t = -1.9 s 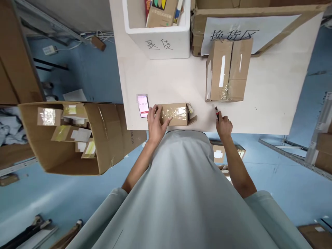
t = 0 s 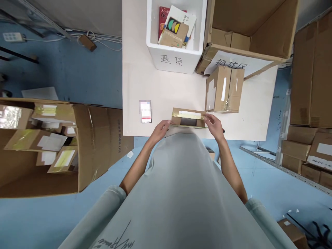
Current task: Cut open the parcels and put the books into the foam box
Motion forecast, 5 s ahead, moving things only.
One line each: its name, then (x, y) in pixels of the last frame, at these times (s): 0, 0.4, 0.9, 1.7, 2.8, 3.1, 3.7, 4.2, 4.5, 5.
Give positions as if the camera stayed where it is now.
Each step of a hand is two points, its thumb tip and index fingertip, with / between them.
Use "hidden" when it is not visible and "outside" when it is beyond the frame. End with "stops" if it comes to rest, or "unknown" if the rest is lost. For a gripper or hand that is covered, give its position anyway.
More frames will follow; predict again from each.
small cardboard parcel: (188, 119) (188, 122) (188, 119) (187, 119) (180, 118) (179, 117) stops
yellow book with green title panel: hidden hidden hidden hidden hidden hidden (196, 118) (201, 119) (206, 119) (204, 118)
white foam wrapping sleeve: (188, 122) (189, 121) (189, 119) (187, 119) (181, 119) (181, 119) (186, 117) (191, 119) (193, 120) (197, 116)
left hand: (171, 121)/(173, 125) (174, 132)/(173, 128) (176, 131)/(183, 123) (174, 130)/(175, 121) (178, 120)/(181, 121) (177, 118)/(180, 119) (169, 119)/(177, 115) (178, 120)/(186, 116) (185, 119)/(189, 115) (187, 110)/(182, 107)
right hand: (203, 118)/(202, 115) (203, 112)/(198, 108) (197, 112)/(194, 112) (200, 133)/(202, 118) (190, 130)/(190, 111) (191, 131)/(191, 111) (205, 122)/(202, 111) (207, 121)/(200, 117) (209, 123)/(206, 119) (220, 122)/(218, 119)

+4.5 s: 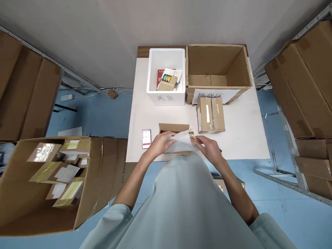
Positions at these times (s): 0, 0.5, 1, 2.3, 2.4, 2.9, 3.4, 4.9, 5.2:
yellow book with green title panel: (192, 138) (191, 139) (199, 143) (178, 138) (175, 139) (178, 132) (168, 132) (200, 139) (201, 148)
white foam wrapping sleeve: (181, 140) (186, 137) (184, 137) (175, 136) (173, 136) (167, 141) hidden (173, 139) (173, 139)
left hand: (174, 141)/(177, 137) (174, 132)/(173, 131) (171, 132)/(170, 132) (164, 138)/(163, 134) (161, 138)/(159, 131) (156, 134)/(157, 130) (156, 138)/(163, 136) (198, 156)/(199, 150) (195, 152)/(190, 142)
right hand: (194, 142)/(192, 139) (205, 141)/(205, 138) (205, 141)/(207, 142) (191, 141)/(188, 141) (184, 143)/(181, 144) (189, 138)/(195, 138) (174, 147)/(183, 144) (197, 152)/(196, 143) (210, 150)/(205, 145)

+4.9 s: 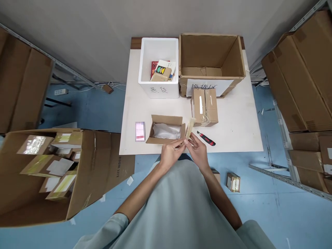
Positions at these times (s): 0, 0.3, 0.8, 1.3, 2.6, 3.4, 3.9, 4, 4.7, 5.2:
yellow book with green title panel: (190, 129) (190, 137) (192, 138) (188, 137) (185, 135) (183, 130) (179, 130) (179, 129) (178, 123) (188, 128)
left hand: (187, 145)/(189, 140) (185, 141)/(181, 133) (186, 143)/(186, 138) (181, 137)/(180, 134) (151, 127)/(155, 130) (148, 126)/(154, 123) (151, 122)/(148, 127) (150, 121)/(150, 125) (161, 125)/(151, 124) (166, 129)/(165, 119)
right hand: (186, 140)/(187, 133) (199, 139)/(195, 135) (202, 137)/(197, 134) (197, 132)/(197, 129) (178, 131)/(178, 127) (179, 126)/(182, 123) (169, 123)/(178, 130) (169, 124)/(177, 128) (170, 130)/(176, 119) (189, 128)/(188, 121)

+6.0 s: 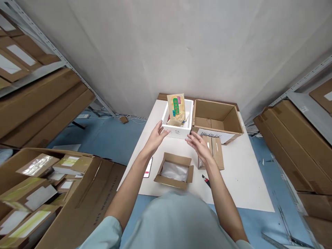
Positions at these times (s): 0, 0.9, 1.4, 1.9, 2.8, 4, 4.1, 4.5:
small cardboard parcel: (174, 172) (177, 178) (239, 245) outside hidden hidden hidden hidden
larger taped cardboard parcel: (212, 152) (212, 152) (212, 152) (212, 152) (212, 152) (207, 152) (207, 152) (202, 156)
white foam wrapping sleeve: (174, 172) (176, 177) outside outside hidden hidden hidden hidden
left hand: (170, 131)/(164, 120) (160, 170)/(164, 169) (219, 218)/(219, 213) outside (205, 190)/(202, 187) (177, 149)/(178, 145) (179, 148)/(179, 144) (191, 152)/(191, 144)
right hand: (192, 136)/(190, 132) (194, 189)/(191, 187) outside outside (224, 184)/(221, 183) (210, 163)/(211, 171) (210, 164)/(211, 172) (208, 167)/(210, 174)

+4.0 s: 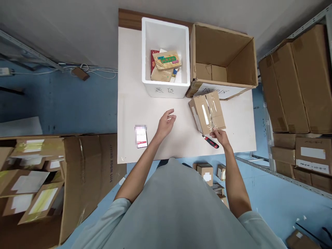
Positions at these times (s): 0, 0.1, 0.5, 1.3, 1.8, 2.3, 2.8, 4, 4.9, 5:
larger taped cardboard parcel: (207, 113) (207, 113) (202, 119) (190, 140) (187, 139) (185, 136) (186, 134) (197, 142) (175, 146) (176, 145)
left hand: (174, 116)/(174, 110) (176, 115)/(175, 110) (191, 117)/(190, 106) (186, 153)/(175, 142) (172, 151)/(173, 145) (163, 147)/(164, 143) (170, 148)/(168, 144) (198, 158)/(198, 152) (152, 149)/(152, 147) (153, 149)/(152, 147)
right hand: (211, 126)/(211, 133) (211, 127)/(211, 133) (210, 131)/(211, 136) (211, 140)/(206, 139) (206, 148)/(203, 142) (206, 144)/(202, 142) (206, 145)/(206, 141) (218, 143)/(217, 142) (182, 155)/(182, 156) (183, 154)/(183, 154)

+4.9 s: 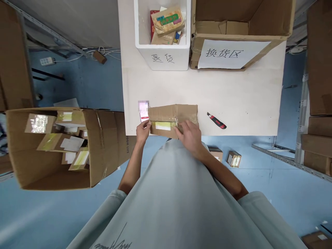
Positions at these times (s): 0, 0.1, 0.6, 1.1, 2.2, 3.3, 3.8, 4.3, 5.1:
larger taped cardboard parcel: (173, 120) (174, 120) (190, 110) (190, 109) (190, 110) (190, 109) (193, 111) (190, 112) (181, 111)
red and black utility knife: (217, 121) (217, 121) (216, 121) (216, 120) (184, 112) (191, 109) (224, 110) (216, 116) (208, 116)
left hand: (150, 122)/(151, 121) (151, 122)/(151, 120) (170, 112)/(168, 111) (171, 113)/(168, 109) (171, 112)/(173, 109) (169, 113)/(172, 108) (170, 113)/(174, 108) (170, 112)/(172, 108) (161, 113)/(160, 109)
right hand: (174, 127)/(176, 129) (176, 126)/(177, 128) (213, 111)/(210, 113) (218, 123)/(217, 122) (184, 115)/(187, 111) (192, 109)/(194, 110) (225, 110)/(226, 110) (217, 118)/(214, 118) (208, 112)/(206, 118)

